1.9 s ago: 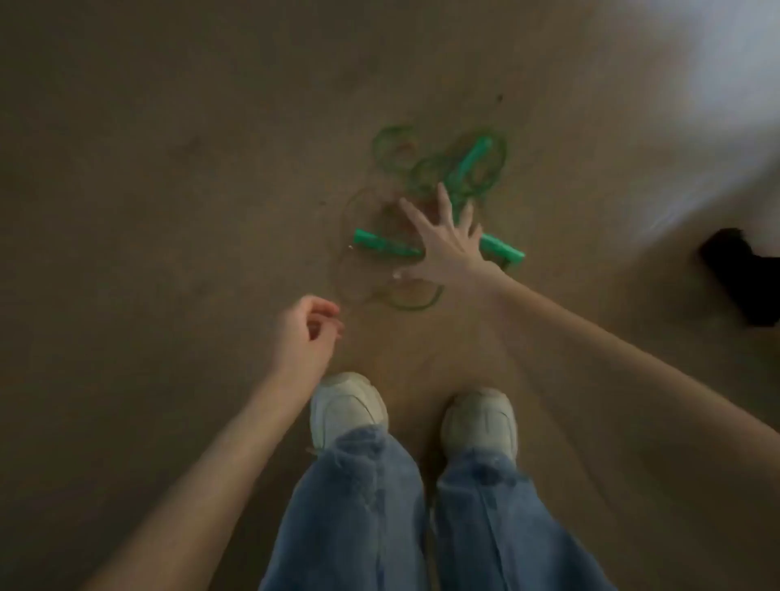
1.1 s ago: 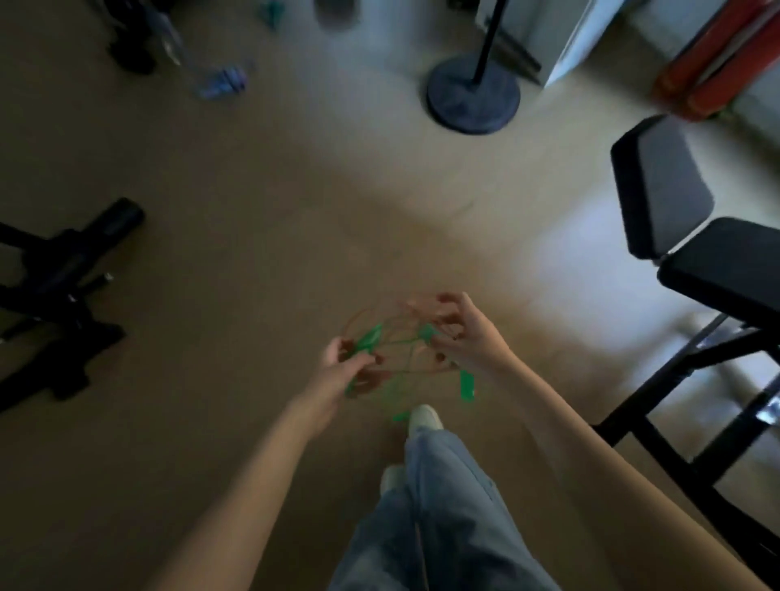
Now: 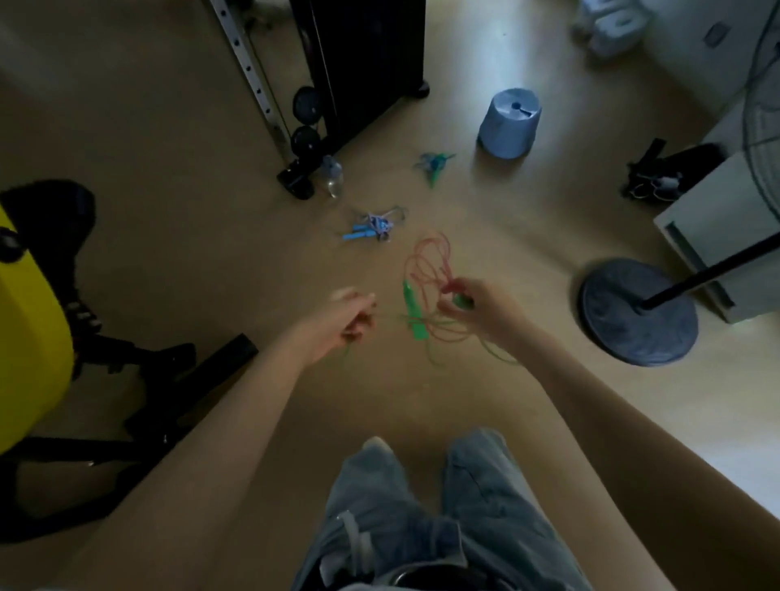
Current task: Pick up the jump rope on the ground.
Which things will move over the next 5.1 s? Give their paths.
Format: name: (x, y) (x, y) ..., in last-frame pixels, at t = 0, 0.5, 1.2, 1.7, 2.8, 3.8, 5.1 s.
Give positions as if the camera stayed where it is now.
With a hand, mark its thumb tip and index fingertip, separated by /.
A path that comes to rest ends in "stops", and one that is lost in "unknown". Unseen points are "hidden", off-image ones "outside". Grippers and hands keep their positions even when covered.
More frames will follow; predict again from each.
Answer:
green-handled green and red jump rope bunch: (429, 305) (406, 140) (365, 63) (360, 62) (343, 219) (402, 181) outside
purple braided jump rope with blue handles: (373, 227) (373, 227) (373, 227) (373, 227) (373, 227) (407, 177) outside
teal jump rope with green handles: (434, 165) (434, 165) (434, 165) (434, 165) (434, 165) (434, 159) outside
left hand: (375, 294)/(376, 304) (382, 82)/(387, 73) outside (351, 110)/(362, 125) (352, 210)/(354, 205) (413, 158)/(410, 161) outside
right hand: (441, 301)/(446, 289) (404, 110)/(411, 126) (359, 96)/(344, 80) (359, 8)/(354, 3) (386, 195)/(383, 197) (430, 164)/(428, 158) outside

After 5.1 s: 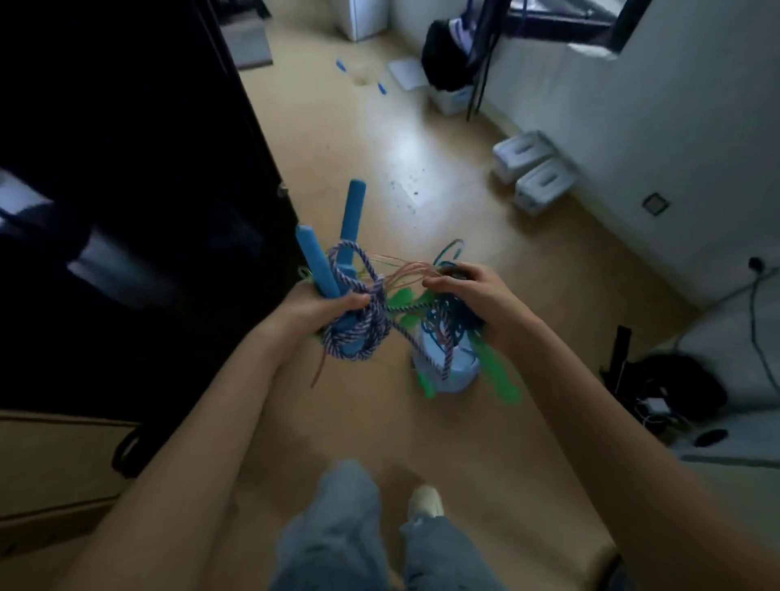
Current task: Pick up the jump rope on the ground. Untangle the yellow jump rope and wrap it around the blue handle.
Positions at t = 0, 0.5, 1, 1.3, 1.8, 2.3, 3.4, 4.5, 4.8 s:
green-handled green and red jump rope bunch: (396, 286) (395, 164) (530, 89) (585, 89) (544, 303) stops
purple braided jump rope with blue handles: (349, 299) (435, 206) (549, 224) (568, 246) (525, 279) (506, 279) stops
teal jump rope with green handles: (451, 311) (465, 222) (569, 229) (590, 254) (533, 292) (525, 251) stops
yellow jump rope with blue handles: (362, 78) (362, 78) (362, 78) (362, 78) (362, 78) (362, 78) (362, 78) (362, 67) outside
left hand: (371, 296)/(361, 289) (423, 127)/(431, 141) (533, 81)/(541, 89) (575, 84)/(579, 90) (567, 117)/(568, 122) (551, 62)/(554, 67) outside (331, 50)/(335, 49) outside
right hand: (420, 285)/(421, 283) (404, 158)/(436, 145) (548, 116)/(582, 122) (588, 126)/(626, 138) (587, 175)/(598, 186) (587, 117)/(584, 108) outside (359, 65)/(362, 71) outside

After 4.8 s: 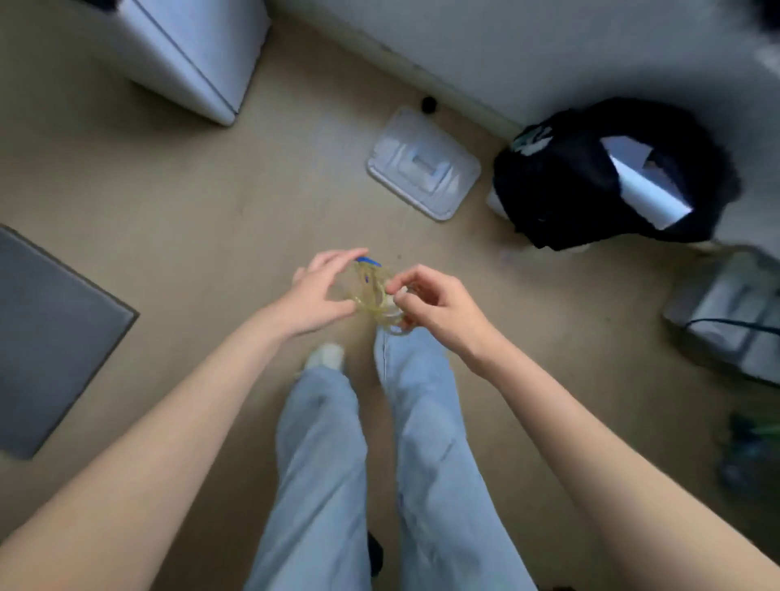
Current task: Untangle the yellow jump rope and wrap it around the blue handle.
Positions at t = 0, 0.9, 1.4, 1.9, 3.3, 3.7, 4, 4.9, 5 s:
yellow jump rope with blue handles: (378, 292) outside outside outside outside outside outside outside outside
left hand: (362, 303)/(367, 261) outside outside outside outside outside outside outside outside
right hand: (399, 295)/(388, 293) outside outside outside outside outside outside outside outside

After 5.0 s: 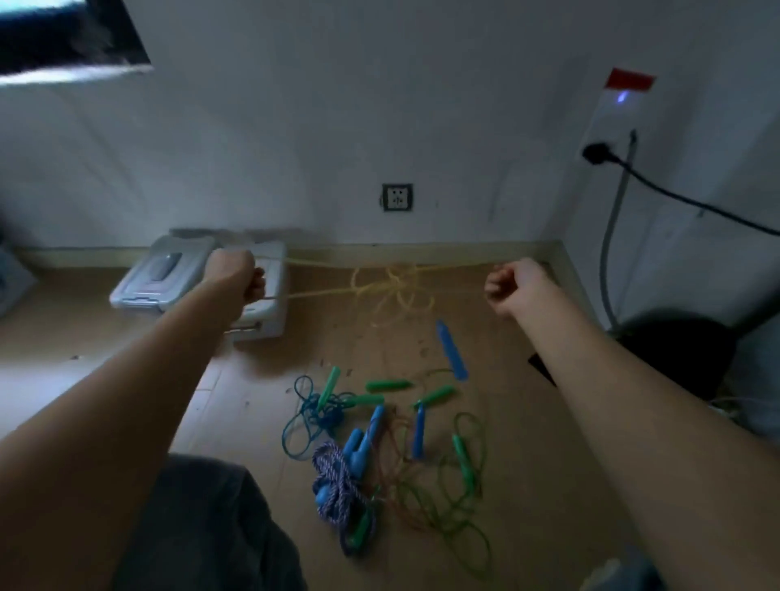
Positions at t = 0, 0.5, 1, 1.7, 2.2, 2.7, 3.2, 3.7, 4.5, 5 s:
yellow jump rope with blue handles: (392, 286) (408, 356) (398, 319) (359, 328) (406, 321) (388, 299) (369, 296) (372, 294) (356, 345) (395, 369)
left hand: (242, 264)/(250, 265) (420, 345)/(425, 348) (375, 262)/(383, 293) (318, 284)/(321, 316) (424, 366)/(409, 368) (357, 279)/(370, 306) (330, 274)/(341, 291) (325, 257)/(360, 291) (362, 274)/(361, 287) (392, 369)/(393, 361)
right hand: (497, 268)/(497, 265) (471, 215)/(431, 238) (468, 273)/(463, 252) (409, 261)/(416, 298) (411, 278)/(406, 307) (452, 293)/(453, 261) (423, 296)/(419, 307) (418, 282)/(415, 286) (410, 308)/(400, 285) (426, 293)/(446, 290)

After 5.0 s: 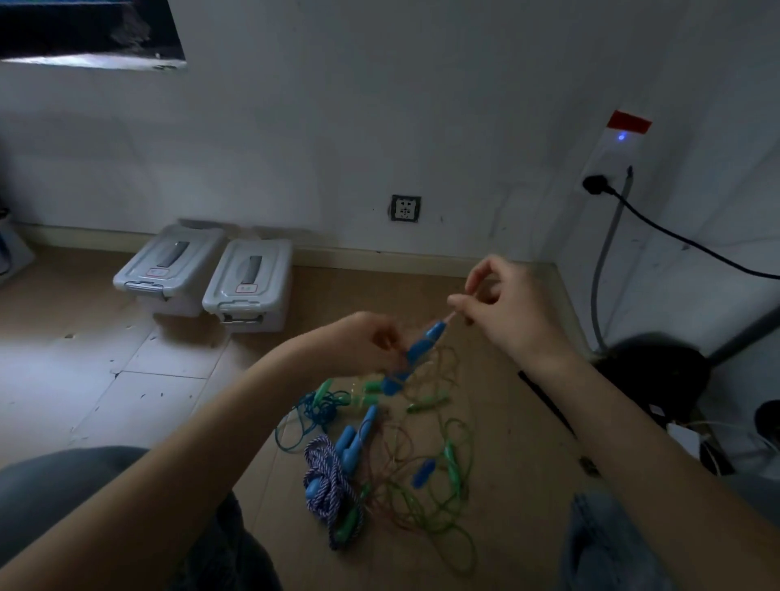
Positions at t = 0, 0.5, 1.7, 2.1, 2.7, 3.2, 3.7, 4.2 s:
yellow jump rope with blue handles: (408, 359) (392, 371) (406, 328) (392, 314) (413, 323) (392, 330) (396, 349) (373, 333)
left hand: (405, 360)/(405, 353) (382, 328)/(386, 335) (389, 291)/(387, 326) (375, 312)/(377, 312) (398, 318)/(414, 301) (386, 275)/(398, 308) (406, 309)/(424, 312) (311, 242)/(327, 258)
right hand: (443, 292)/(463, 289) (460, 337)/(448, 337) (484, 315)/(455, 283) (417, 323)/(420, 314) (436, 290)/(430, 296) (426, 309)/(424, 285) (418, 308)/(435, 312) (450, 358)/(452, 349)

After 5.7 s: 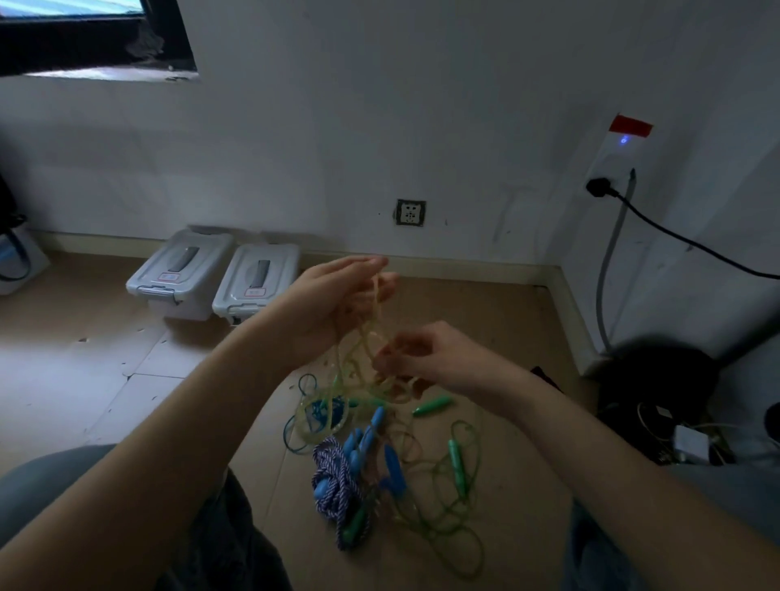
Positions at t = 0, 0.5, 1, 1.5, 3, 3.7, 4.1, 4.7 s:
yellow jump rope with blue handles: (357, 359) (412, 306) (410, 311) (404, 317) (396, 303) (399, 308) (362, 332) (409, 326)
left hand: (384, 264)/(394, 265) (367, 307)/(367, 310) (397, 281)/(399, 307) (359, 255)/(362, 275) (393, 270)/(413, 283) (376, 246)/(405, 280) (348, 320)/(350, 326) (408, 374)/(411, 376)
right hand: (370, 368)/(372, 368) (476, 271)/(462, 284) (468, 285)/(471, 285) (434, 290)/(431, 305) (417, 287)/(416, 278) (446, 287)/(439, 294) (436, 337)/(432, 340) (465, 250)/(463, 262)

